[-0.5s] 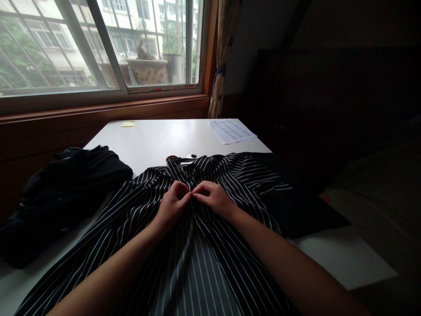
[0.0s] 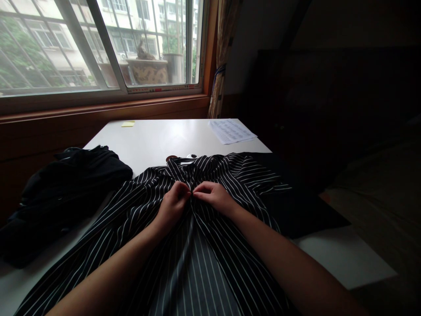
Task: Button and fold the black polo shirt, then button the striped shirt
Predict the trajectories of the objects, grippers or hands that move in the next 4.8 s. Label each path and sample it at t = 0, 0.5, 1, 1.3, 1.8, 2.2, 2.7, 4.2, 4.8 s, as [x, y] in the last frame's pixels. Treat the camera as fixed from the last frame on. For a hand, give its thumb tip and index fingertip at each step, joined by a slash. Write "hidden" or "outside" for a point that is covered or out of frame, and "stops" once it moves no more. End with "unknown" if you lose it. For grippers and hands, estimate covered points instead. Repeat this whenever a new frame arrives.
black shirt with white stripes: [193, 230] [193, 230] [193, 230] [193, 230] [193, 230] [192, 229] [188, 217] [185, 196] [184, 200]
left hand: [189, 194]/[189, 193] [190, 196]/[189, 194] [190, 194]/[187, 194] [190, 194]/[188, 193] [183, 190]/[184, 188] [181, 191]/[184, 183] [174, 177]/[177, 167] [172, 159]/[172, 150] [177, 177]/[178, 178]
right hand: [195, 195]/[194, 194] [195, 197]/[195, 195] [195, 196]/[195, 194] [195, 194]/[195, 193] [199, 191]/[197, 191] [200, 189]/[196, 182] [193, 177]/[192, 169] [187, 159]/[188, 151] [194, 154]/[193, 152]

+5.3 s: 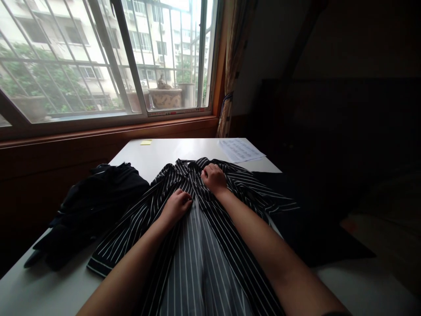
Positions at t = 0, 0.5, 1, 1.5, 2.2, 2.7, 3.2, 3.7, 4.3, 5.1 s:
black shirt with white stripes: [194, 220] [196, 223] [201, 222] [203, 222] stops
left hand: [191, 201]/[192, 200] [191, 200]/[191, 200] [199, 203]/[196, 202] [203, 201]/[198, 200] stops
right hand: [204, 172]/[204, 174] [202, 209]/[205, 207] [206, 201]/[205, 202] [207, 201]/[204, 199] [206, 202]/[203, 200] [204, 205]/[201, 204] [207, 201]/[204, 198] [205, 204]/[202, 202] [206, 203]/[203, 201] [205, 204]/[200, 198]

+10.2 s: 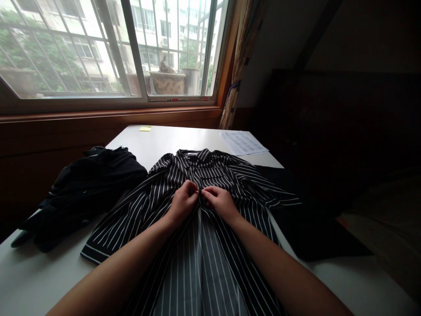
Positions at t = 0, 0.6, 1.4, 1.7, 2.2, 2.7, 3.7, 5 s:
left hand: [197, 193]/[197, 192] [196, 192]/[197, 191] [196, 190]/[196, 190] [196, 189]/[195, 189] [190, 187]/[193, 186] [189, 187]/[188, 178] [186, 196]/[187, 189] [190, 201]/[188, 197]
right hand: [204, 192]/[202, 193] [204, 192]/[202, 192] [203, 194]/[201, 194] [205, 193]/[201, 192] [208, 192]/[203, 190] [202, 193]/[200, 184] [204, 196]/[203, 187] [198, 203]/[194, 200]

